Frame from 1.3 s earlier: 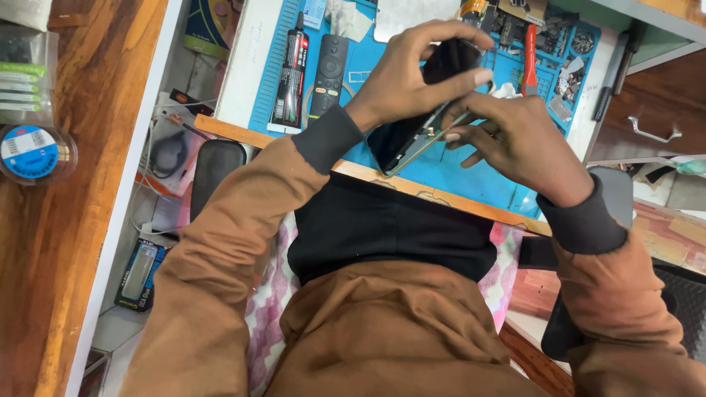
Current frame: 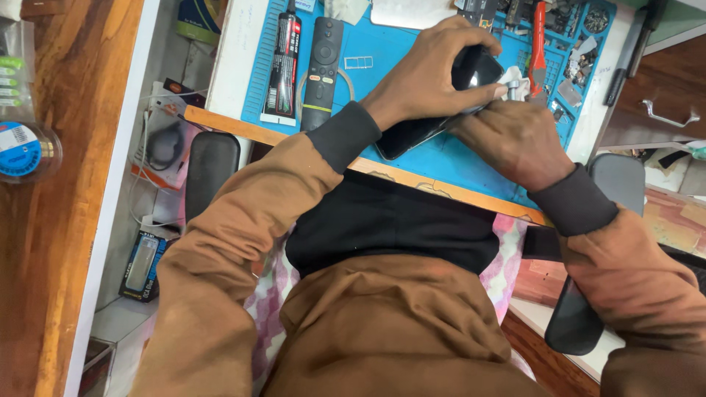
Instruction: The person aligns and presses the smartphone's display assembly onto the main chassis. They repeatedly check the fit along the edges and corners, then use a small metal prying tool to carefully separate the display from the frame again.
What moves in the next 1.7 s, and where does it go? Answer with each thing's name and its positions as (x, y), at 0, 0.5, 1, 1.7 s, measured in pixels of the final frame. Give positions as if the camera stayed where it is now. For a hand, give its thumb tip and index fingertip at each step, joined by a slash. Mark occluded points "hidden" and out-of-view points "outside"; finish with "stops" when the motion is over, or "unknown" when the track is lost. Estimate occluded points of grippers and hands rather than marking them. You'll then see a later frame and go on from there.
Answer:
left hand: (496, 93)/(492, 51) (494, 89)/(490, 52) (495, 76)/(490, 56) (486, 76)/(486, 58)

